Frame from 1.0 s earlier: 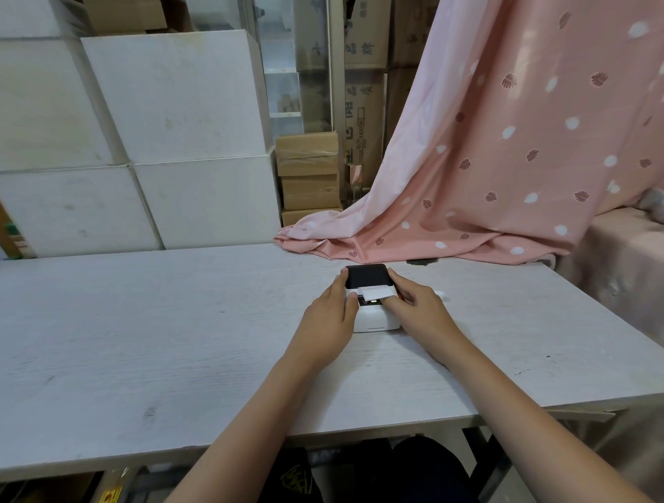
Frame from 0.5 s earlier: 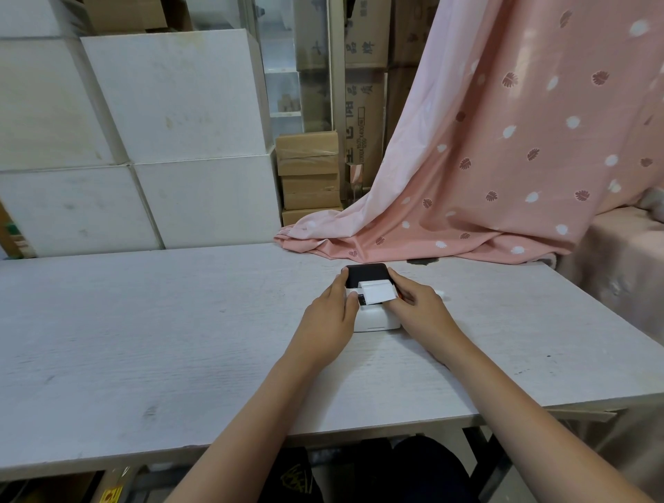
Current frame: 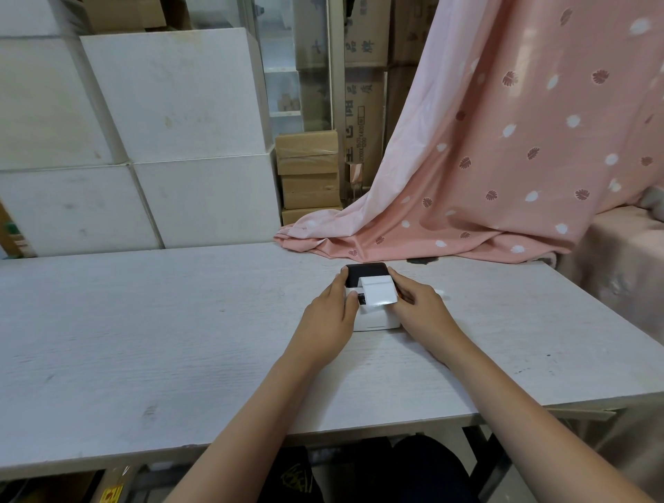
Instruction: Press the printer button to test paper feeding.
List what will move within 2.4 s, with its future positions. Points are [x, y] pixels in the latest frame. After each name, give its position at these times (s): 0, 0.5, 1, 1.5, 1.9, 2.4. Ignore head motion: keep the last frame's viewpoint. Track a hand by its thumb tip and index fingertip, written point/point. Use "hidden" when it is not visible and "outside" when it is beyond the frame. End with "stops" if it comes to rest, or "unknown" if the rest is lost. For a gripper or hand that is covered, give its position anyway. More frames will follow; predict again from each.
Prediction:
left hand: [350, 288]/[343, 263] [350, 287]/[344, 263] [351, 288]/[343, 263] [351, 288]/[343, 262] [350, 288]/[344, 264] [347, 296]/[348, 300]
right hand: [379, 289]/[367, 261] [382, 294]/[380, 266] [383, 296]/[379, 268] [382, 292]/[385, 265] [380, 292]/[380, 267] [389, 301]/[394, 307]

